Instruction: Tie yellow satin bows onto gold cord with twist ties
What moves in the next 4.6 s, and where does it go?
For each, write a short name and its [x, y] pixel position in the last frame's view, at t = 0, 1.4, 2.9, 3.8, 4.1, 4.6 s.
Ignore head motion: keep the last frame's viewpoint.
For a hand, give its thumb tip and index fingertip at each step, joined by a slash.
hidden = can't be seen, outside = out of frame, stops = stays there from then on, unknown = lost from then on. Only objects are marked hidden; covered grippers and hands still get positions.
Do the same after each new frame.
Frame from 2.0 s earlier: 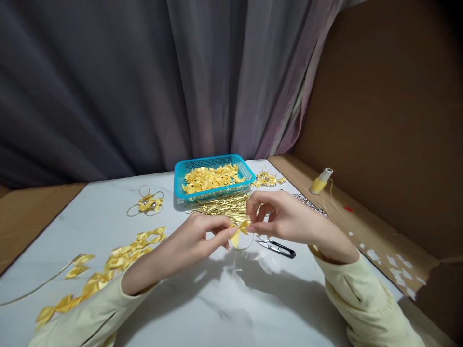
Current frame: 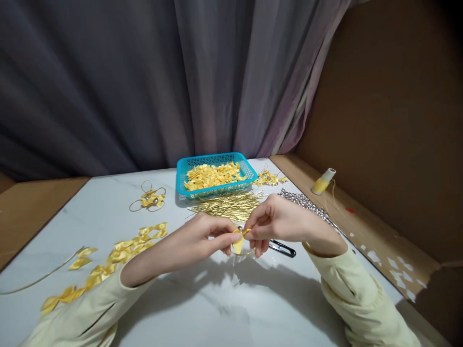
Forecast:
left hand: [242, 235]/[236, 254] [242, 239]/[236, 256] [234, 233]/[229, 250] [232, 233]/[219, 256] [232, 235]/[221, 258] [230, 238]/[213, 258]
right hand: [243, 240]/[245, 246] [252, 241]/[246, 248] [249, 233]/[242, 222] [239, 248]/[246, 275] [231, 247]/[223, 254] [236, 250]/[239, 257]

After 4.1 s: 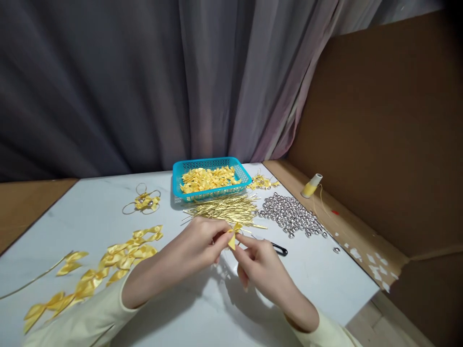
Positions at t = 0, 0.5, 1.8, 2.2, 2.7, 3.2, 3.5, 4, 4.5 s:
yellow satin bow with gold cord loop and bell: [234, 233] [231, 235] [227, 259] [226, 258] [225, 258] [229, 269] [229, 271] [228, 273] [232, 283]
left hand: [232, 233]/[222, 254] [230, 236]/[215, 254] [222, 257]/[208, 270] [222, 257]/[211, 271] [223, 256]/[210, 272] [229, 269]/[221, 282] [231, 271]/[225, 283] [226, 274]/[223, 286] [231, 281]/[225, 288]
right hand: [230, 244]/[222, 252] [236, 245]/[238, 253] [248, 234]/[254, 245] [248, 250]/[248, 255] [240, 268]/[244, 280] [241, 249]/[233, 257] [246, 263]/[239, 272] [244, 258]/[242, 274] [247, 262]/[242, 278]

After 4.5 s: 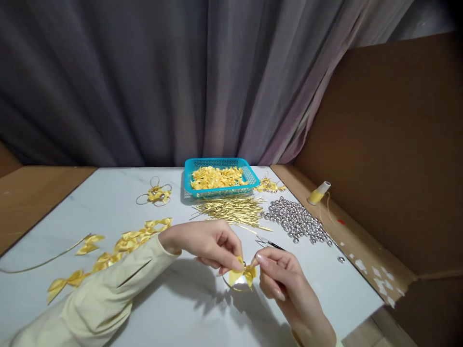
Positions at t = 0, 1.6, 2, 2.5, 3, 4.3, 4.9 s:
yellow satin bow with gold cord loop and bell: [243, 273] [247, 278] [245, 278] [251, 277] [260, 269] [264, 254] [261, 261]
left hand: [243, 271]/[237, 277] [245, 280]/[240, 284] [245, 280]/[243, 284] [256, 280]/[250, 289] [261, 270]/[254, 284] [267, 254]/[262, 266] [266, 262]/[256, 276]
right hand: [259, 255]/[252, 270] [261, 282]/[258, 297] [257, 279]/[255, 297] [260, 277]/[258, 297] [263, 278]/[261, 295] [272, 262]/[263, 273] [268, 267]/[266, 280]

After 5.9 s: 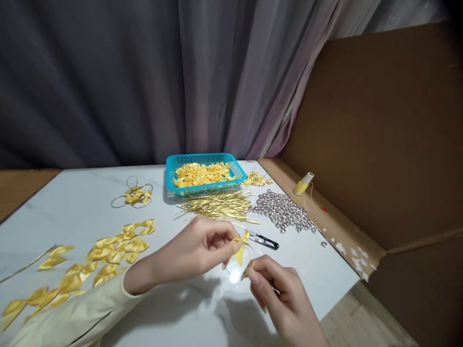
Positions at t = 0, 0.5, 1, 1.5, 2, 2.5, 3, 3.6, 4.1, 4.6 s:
yellow satin bow with gold cord loop and bell: [241, 245] [243, 257] [239, 282] [237, 289] [237, 293] [237, 293] [241, 288] [240, 292] [242, 285] [236, 277]
left hand: [243, 245]/[235, 259] [245, 258]/[237, 272] [239, 283]/[233, 294] [238, 290]/[234, 301] [234, 293]/[229, 306] [235, 292]/[230, 303] [246, 299]/[234, 300] [245, 300]/[234, 307] [245, 290]/[237, 296] [234, 283]/[229, 292]
right hand: [251, 270]/[246, 282] [269, 255]/[262, 248] [261, 248]/[257, 249] [260, 248]/[253, 251] [245, 301]/[243, 307] [248, 295]/[247, 317] [250, 296]/[253, 310] [249, 299]/[255, 315] [262, 283]/[265, 291] [253, 293]/[255, 283]

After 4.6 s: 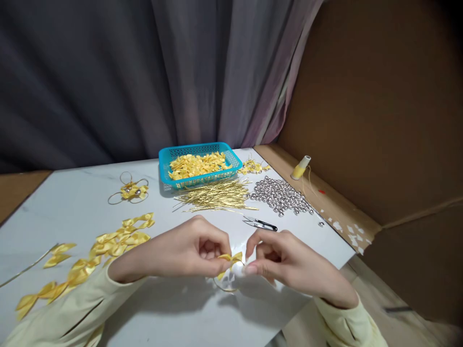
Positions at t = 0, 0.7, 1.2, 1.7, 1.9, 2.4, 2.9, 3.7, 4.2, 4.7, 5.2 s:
yellow satin bow with gold cord loop and bell: [230, 261] [229, 257] [231, 253] [237, 245] [238, 244] [235, 223] [226, 212] [229, 212] [238, 222] [243, 234] [245, 243]
left hand: [228, 267]/[224, 276] [229, 263]/[222, 268] [232, 255]/[224, 262] [241, 248]/[236, 256] [239, 246]/[236, 254] [237, 224]/[231, 235] [231, 212]/[225, 221] [234, 213]/[225, 222] [240, 223]/[234, 233] [245, 237]/[239, 250] [242, 246]/[239, 262]
right hand: [247, 274]/[249, 266] [247, 252]/[248, 267] [245, 252]/[245, 269] [243, 270]/[241, 286] [244, 268]/[239, 280] [241, 273]/[232, 282] [239, 287]/[228, 292] [243, 297]/[233, 292] [248, 257]/[248, 262] [264, 238]/[259, 244] [261, 238]/[257, 246]

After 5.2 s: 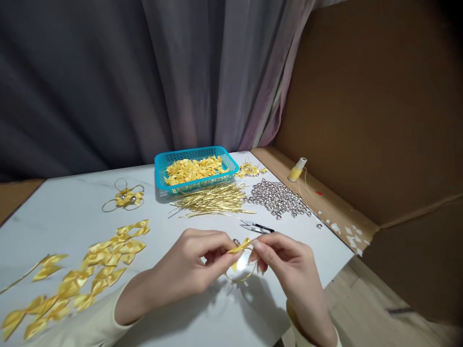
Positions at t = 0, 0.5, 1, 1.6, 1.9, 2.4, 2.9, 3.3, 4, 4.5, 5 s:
yellow satin bow with gold cord loop and bell: [239, 250] [240, 257] [240, 258] [240, 258] [240, 260] [240, 258] [241, 252] [242, 253] [242, 254] [240, 257] [225, 248]
left hand: [236, 253]/[233, 270] [237, 258]/[233, 271] [240, 260]/[238, 270] [241, 257]/[238, 269] [241, 259]/[236, 271] [241, 257]/[235, 268] [239, 257]/[236, 265] [239, 257]/[236, 266] [240, 258]/[234, 270] [239, 260]/[232, 272] [226, 249]/[217, 259]
right hand: [255, 244]/[251, 253] [251, 254]/[244, 259] [253, 253]/[249, 267] [253, 253]/[250, 267] [252, 256]/[249, 269] [257, 255]/[250, 260] [255, 255]/[250, 262] [249, 260]/[249, 267] [258, 251]/[255, 256] [259, 242]/[258, 242] [268, 224]/[265, 224]

